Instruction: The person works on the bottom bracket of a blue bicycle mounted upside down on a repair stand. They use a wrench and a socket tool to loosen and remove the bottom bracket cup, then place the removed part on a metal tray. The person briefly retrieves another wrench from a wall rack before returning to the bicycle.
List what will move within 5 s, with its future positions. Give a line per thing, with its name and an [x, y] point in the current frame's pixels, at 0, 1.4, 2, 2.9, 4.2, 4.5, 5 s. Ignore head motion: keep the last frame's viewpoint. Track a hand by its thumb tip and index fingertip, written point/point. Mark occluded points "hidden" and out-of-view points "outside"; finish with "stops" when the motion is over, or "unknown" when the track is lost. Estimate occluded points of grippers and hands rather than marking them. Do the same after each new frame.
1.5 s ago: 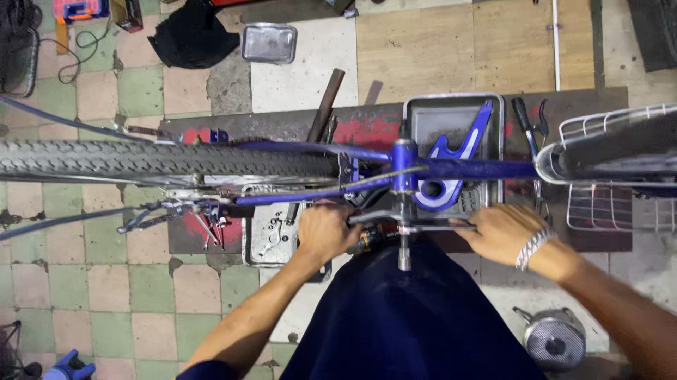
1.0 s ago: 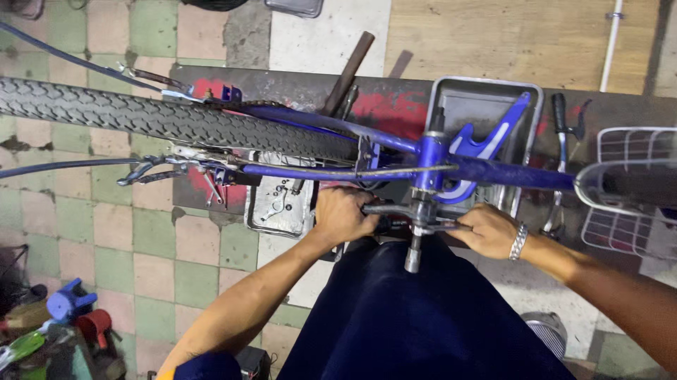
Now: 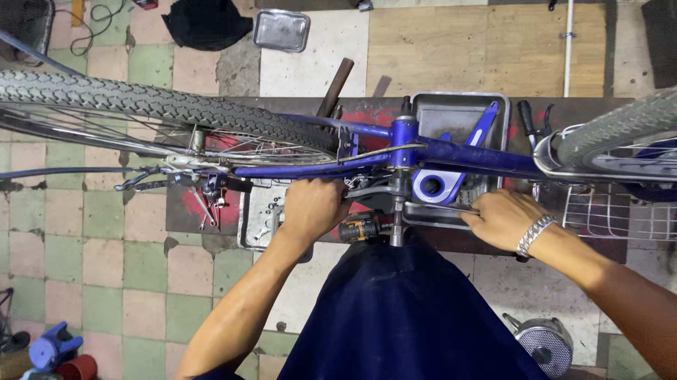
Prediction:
silver combination wrench: [453, 209] [467, 297] [466, 244] [431, 179] [408, 171] [410, 172] hidden
crank arm with pedal: [354, 193] [361, 268] [369, 225] [385, 209] [386, 206] [388, 206] [390, 211]
crank puller socket tool: [398, 220] [411, 298] [421, 258] [400, 205] [385, 199] [387, 199] [390, 203]
left hand: [347, 197]/[339, 195] [350, 272]/[340, 260] [367, 231]/[365, 216] [380, 197]/[374, 190] [397, 223]/[373, 212] [402, 225]/[380, 209] [401, 222]/[389, 201]
right hand: [464, 217]/[485, 222] [494, 322]/[525, 332] [482, 250]/[490, 246] [411, 180]/[398, 184] [399, 184]/[386, 179] [401, 185]/[388, 180] [401, 187]/[389, 184]

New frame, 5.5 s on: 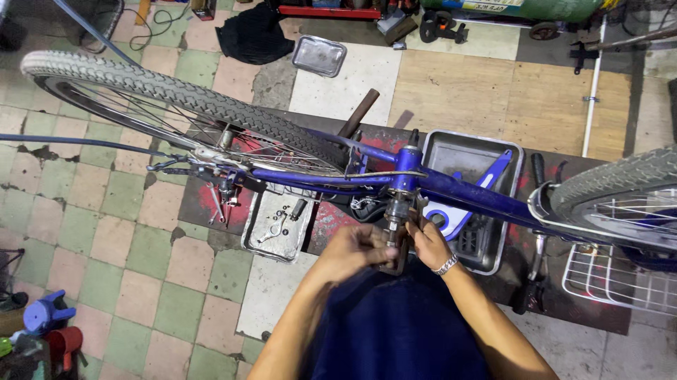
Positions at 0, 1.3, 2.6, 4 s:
silver combination wrench: hidden hidden [470, 272] [434, 254]
crank arm with pedal: [391, 243] [392, 244] [379, 218] [378, 216]
crank puller socket tool: [392, 234] [396, 239] [429, 254] [420, 249]
left hand: [398, 254]/[393, 245] [393, 253]/[395, 257] [376, 227]/[368, 211] [388, 220]/[377, 215]
right hand: [407, 221]/[396, 217] [404, 225]/[391, 219] [459, 279]/[472, 273] [425, 255]/[439, 266]

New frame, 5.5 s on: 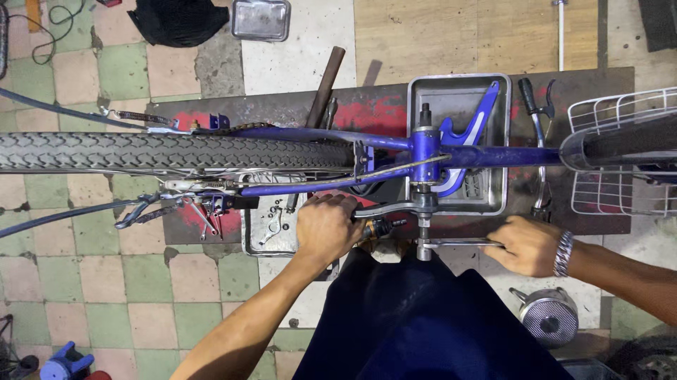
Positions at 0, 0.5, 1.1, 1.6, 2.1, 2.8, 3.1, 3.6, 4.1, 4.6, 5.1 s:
silver combination wrench: [471, 244] [437, 227] [440, 220] [468, 221] [465, 232] [464, 233] [464, 233] [436, 188] [461, 188] [447, 188] [407, 251]
crank arm with pedal: [365, 213] [375, 210] [362, 201] [355, 187] [357, 197] [374, 204] [360, 192] [368, 179] [393, 176] [389, 188] [359, 245]
crank puller socket tool: [424, 235] [423, 238] [413, 225] [408, 208] [412, 218] [409, 226] [406, 216] [414, 192] [420, 191] [416, 201] [388, 208]
left hand: [365, 217]/[352, 207] [392, 207]/[380, 207] [371, 204]/[358, 201] [347, 195]/[337, 188] [354, 205]/[343, 194] [393, 203]/[386, 196] [369, 199]/[359, 192] [373, 186]/[366, 176] [409, 177]/[408, 170] [412, 187]/[411, 178] [372, 212]/[381, 233]
right hand: [488, 254]/[489, 239] [425, 230]/[433, 229] [435, 226]/[456, 245] [498, 233]/[530, 240] [492, 242]/[520, 249] [394, 228]/[392, 221] [437, 241]/[424, 234] [411, 209]/[403, 224] [433, 198]/[424, 211] [430, 209]/[416, 194] [411, 268]/[397, 275]

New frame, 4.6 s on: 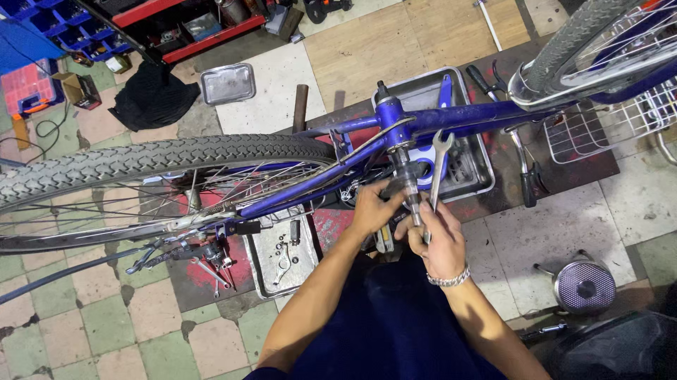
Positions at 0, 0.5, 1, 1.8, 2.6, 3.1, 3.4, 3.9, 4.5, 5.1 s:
silver combination wrench: [437, 182] [420, 253] [399, 253] [405, 304] [480, 285] [430, 273] [434, 265] [432, 264] [436, 253] [489, 250]
crank arm with pedal: [385, 201] [372, 262] [365, 267] [353, 328] [303, 287] [384, 293] [409, 292] [414, 288] [412, 290] [394, 278]
crank puller socket tool: [413, 203] [390, 218] [376, 220] [380, 289] [360, 275] [404, 245] [416, 237] [414, 236] [418, 232] [406, 220]
left hand: [405, 193]/[403, 185] [375, 226]/[390, 245] [364, 231]/[381, 248] [371, 300]/[375, 313] [340, 285]/[327, 288] [391, 262]/[391, 276] [407, 257]/[419, 272] [405, 257]/[418, 272] [410, 256]/[413, 272] [393, 250]/[380, 262]
right hand: [428, 205]/[410, 196] [429, 269]/[418, 281] [405, 264]/[401, 278] [413, 319]/[417, 342] [459, 291]/[483, 312] [445, 280]/[444, 303] [444, 274]/[437, 297] [441, 272]/[438, 295] [446, 258]/[445, 278] [466, 248]/[478, 266]

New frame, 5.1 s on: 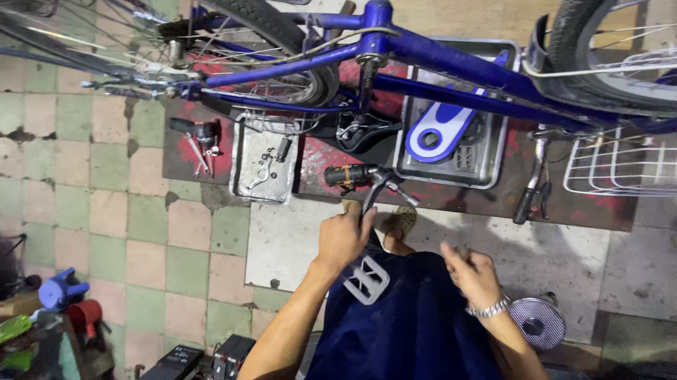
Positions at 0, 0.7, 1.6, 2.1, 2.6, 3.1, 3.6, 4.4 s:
silver combination wrench: [465, 255] [432, 218] [452, 211] [448, 212] [437, 219] [442, 218] [448, 219] [457, 261]
crank arm with pedal: [363, 237] [374, 237] [381, 237] [382, 233] [380, 235] [377, 234] [379, 235] [393, 221]
crank puller socket tool: [400, 192] [418, 223] [431, 218] [433, 224] [428, 227] [427, 225] [428, 224] [442, 259]
left hand: [374, 213]/[358, 219] [384, 232]/[366, 231] [397, 232]/[378, 229] [397, 231]/[376, 229] [394, 231]/[375, 229] [392, 229]/[373, 227] [393, 233]/[373, 231] [399, 217]/[392, 212]
right hand: [444, 243]/[448, 265] [409, 223]/[407, 232] [429, 214]/[427, 218] [437, 211]/[427, 219] [435, 212]/[418, 226] [430, 212]/[420, 221] [422, 222]/[429, 221] [450, 251]/[438, 257]

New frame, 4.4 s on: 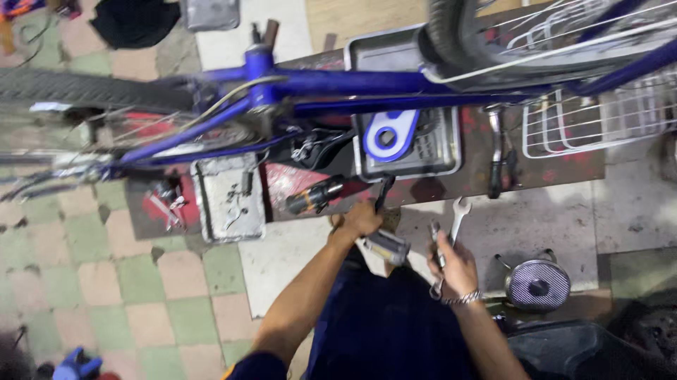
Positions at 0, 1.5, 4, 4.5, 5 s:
silver combination wrench: [452, 241] [342, 240] [211, 187] [211, 187] hidden
crank arm with pedal: [379, 220] [475, 134] hidden hidden hidden
crank puller socket tool: [437, 243] [322, 225] hidden hidden hidden
left hand: [387, 210]/[379, 207] [314, 213]/[319, 213] unknown
right hand: [442, 233]/[433, 242] [376, 235]/[373, 236] [355, 203]/[360, 204] [298, 215]/[304, 216] [209, 83]/[216, 87]

